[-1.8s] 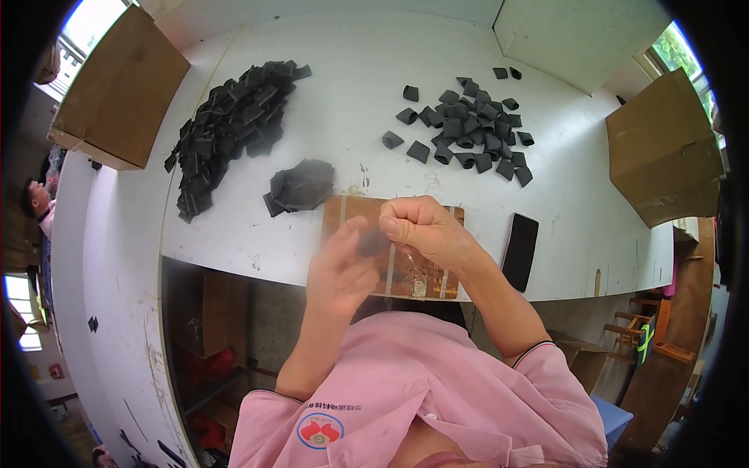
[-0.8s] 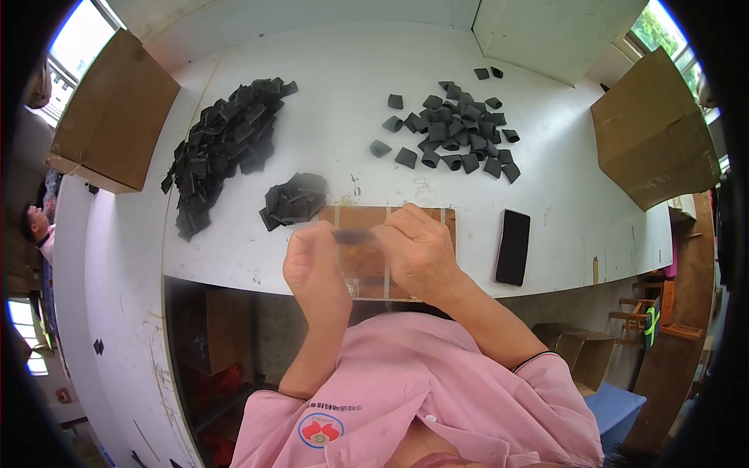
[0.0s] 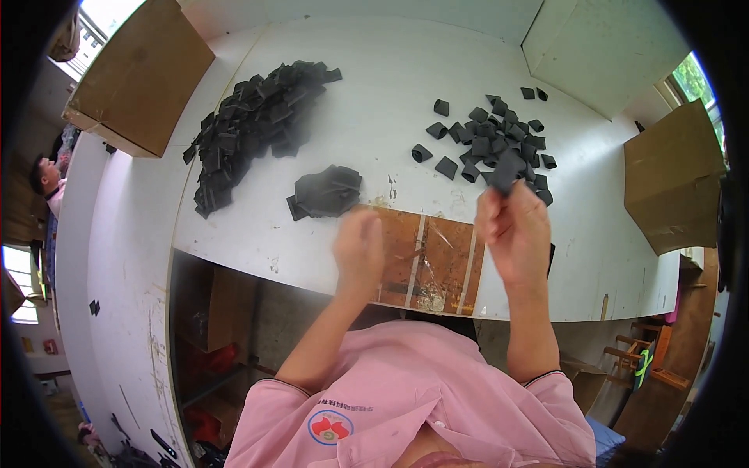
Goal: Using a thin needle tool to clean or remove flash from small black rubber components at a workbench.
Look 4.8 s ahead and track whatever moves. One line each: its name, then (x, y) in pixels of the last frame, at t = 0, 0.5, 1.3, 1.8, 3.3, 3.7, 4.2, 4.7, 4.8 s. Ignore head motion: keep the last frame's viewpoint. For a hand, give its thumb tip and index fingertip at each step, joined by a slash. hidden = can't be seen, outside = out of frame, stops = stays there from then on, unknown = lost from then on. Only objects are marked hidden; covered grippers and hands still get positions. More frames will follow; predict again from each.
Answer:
small black rubber sleeve: hidden hidden (433, 291) (436, 287) (410, 273) (408, 265) (424, 259) (404, 255) (409, 251)
left hand: (377, 223)/(373, 215) (342, 185)/(341, 180) (409, 286)/(415, 262) (413, 283)/(416, 278) (391, 267)/(393, 258) (385, 257)/(396, 241) (402, 253)/(411, 239) (385, 259)/(393, 248) (398, 255)/(401, 238)
right hand: (498, 199)/(483, 210) (455, 257)/(446, 266) (433, 269)/(425, 278) (442, 259)/(430, 272) (427, 263)/(425, 276) (418, 243)/(417, 261) (407, 278)/(427, 242) (417, 265)/(431, 261) (420, 260)/(434, 258)

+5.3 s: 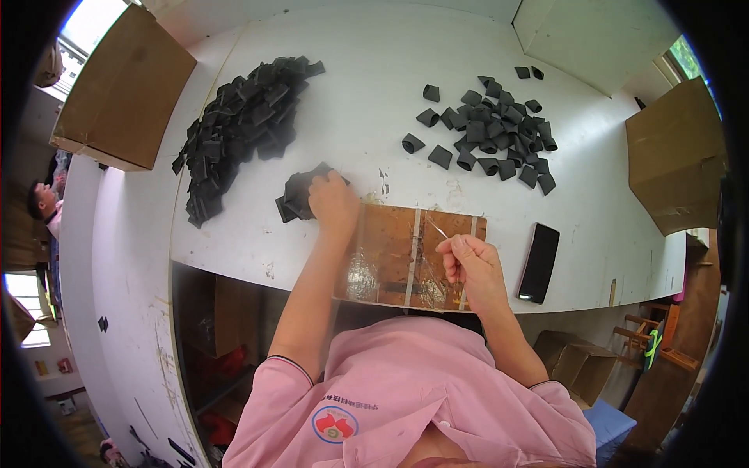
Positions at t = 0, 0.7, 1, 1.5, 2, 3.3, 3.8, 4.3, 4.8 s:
small black rubber sleeve: hidden (373, 248) (401, 293) (418, 276) (407, 280) (397, 251) (391, 250) (384, 249) (406, 253)
left hand: (342, 186)/(333, 181) (348, 239)/(349, 245) (391, 275)/(393, 278) (398, 285)/(400, 282) (395, 284)/(394, 281) (368, 261)/(382, 238) (393, 258)/(386, 224) (352, 242)/(355, 243) (395, 258)/(396, 243)
right hand: (459, 236)/(442, 252) (408, 278)/(412, 279) (407, 280)/(405, 283) (429, 261)/(418, 271) (417, 274)/(426, 267) (411, 236)/(414, 257) (410, 284)/(433, 253) (416, 263)/(418, 247) (415, 270)/(425, 260)

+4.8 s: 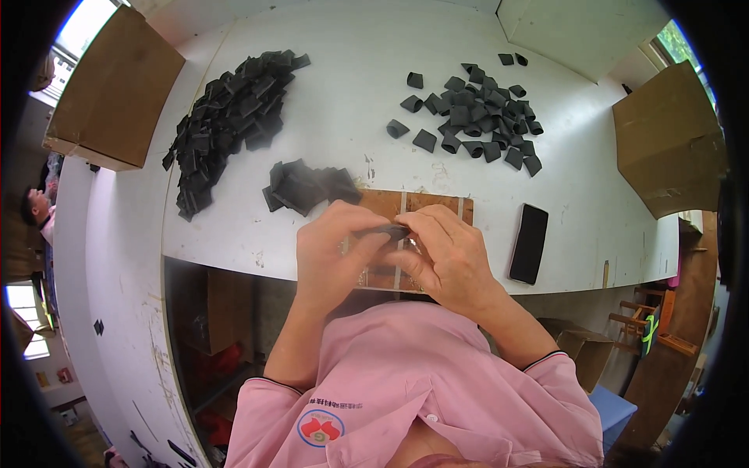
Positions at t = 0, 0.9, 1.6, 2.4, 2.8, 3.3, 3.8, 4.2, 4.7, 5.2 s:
small black rubber sleeve: (389, 232) (540, 101) stops
small black rubber sleeve: hidden (363, 236) (395, 252) (390, 251) (395, 261) (410, 257) (382, 241) (392, 237) (357, 226) (378, 235)
left hand: (377, 235)/(376, 220) (351, 234)/(355, 230) (384, 258)/(384, 260) (380, 253)/(378, 249) (381, 255)/(375, 239) (391, 254)/(394, 251) (354, 235)/(361, 217) (372, 231)/(365, 201) (323, 227)/(331, 224) (349, 240)/(348, 237)
right hand: (398, 247)/(407, 236) (396, 276)/(402, 271) (412, 277)/(420, 283) (405, 257)/(405, 249) (414, 253)/(411, 263) (427, 224)/(421, 252) (392, 212)/(398, 237) (395, 213)/(402, 211) (385, 245)/(394, 217) (393, 244)/(394, 224)

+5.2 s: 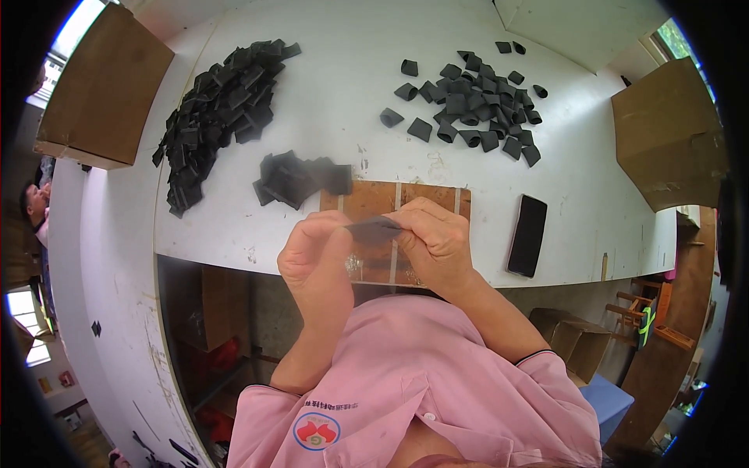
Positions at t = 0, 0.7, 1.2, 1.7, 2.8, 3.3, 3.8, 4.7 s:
small black rubber sleeve: (372, 229) (359, 231) (384, 226) (376, 229) (365, 215) (396, 187) (399, 204) (379, 227)
left hand: (342, 235)/(341, 233) (331, 238)/(330, 238) (379, 231)/(372, 217) (353, 203)/(354, 189) (332, 206)/(335, 206) (331, 203)/(334, 207) (384, 212)/(377, 176) (360, 228)/(360, 220)
right hand: (388, 238)/(388, 218) (394, 234)/(389, 218) (390, 239)/(400, 229) (420, 188)/(417, 198) (388, 224)/(389, 214) (420, 193)/(410, 195) (423, 192)/(420, 205) (392, 233)/(396, 219)

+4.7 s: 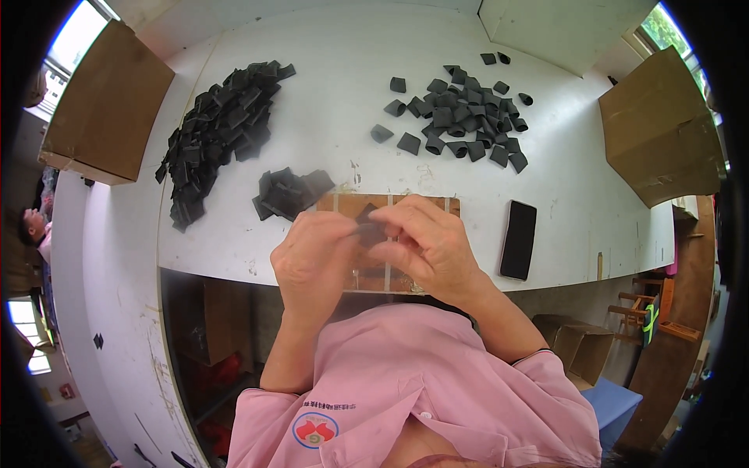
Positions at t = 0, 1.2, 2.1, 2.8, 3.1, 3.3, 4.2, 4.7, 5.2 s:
small black rubber sleeve: (367, 214) (367, 214) (377, 255) (378, 251) (383, 253) (373, 260) (386, 235) (364, 231) (357, 229)
left hand: (352, 234)/(352, 226) (356, 216)/(348, 206) (356, 268)/(353, 260) (375, 260)/(376, 255) (378, 259)/(375, 242) (365, 255)/(359, 238) (367, 236)/(372, 222) (337, 239)/(340, 226) (347, 237)/(344, 229)
right hand: (382, 237)/(385, 225) (453, 150)/(443, 154) (392, 266)/(396, 265) (391, 262)/(393, 251) (398, 246)/(397, 244) (395, 252)/(390, 259) (375, 252)/(388, 220) (383, 242)/(383, 230) (376, 242)/(377, 223)

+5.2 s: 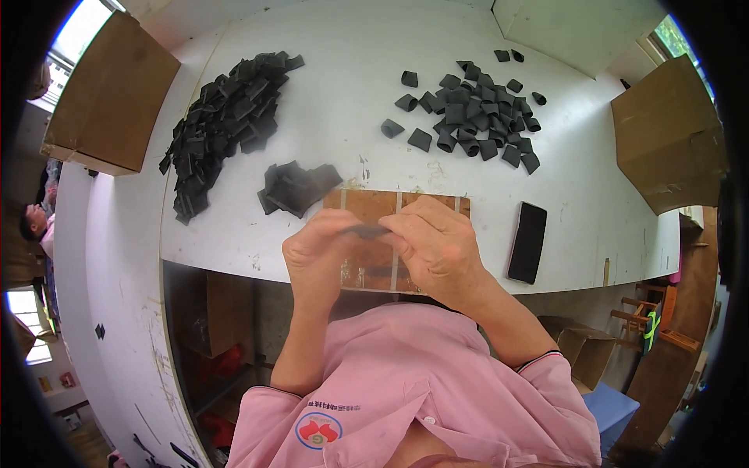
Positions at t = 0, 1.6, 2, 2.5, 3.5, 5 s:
small black rubber sleeve: (367, 232) (412, 47) stops
small black rubber sleeve: hidden (283, 178) (380, 247) (389, 250) (377, 235) (376, 240)
left hand: (355, 237)/(353, 228) (277, 176)/(275, 174) (351, 253)/(354, 243) (378, 259)/(376, 253) (346, 237)/(357, 217) (351, 237)/(353, 239)
right hand: (385, 243)/(387, 224) (419, 240)/(415, 242) (388, 263)/(393, 258) (397, 269)/(405, 253) (391, 209)/(392, 233) (389, 241)/(395, 232)

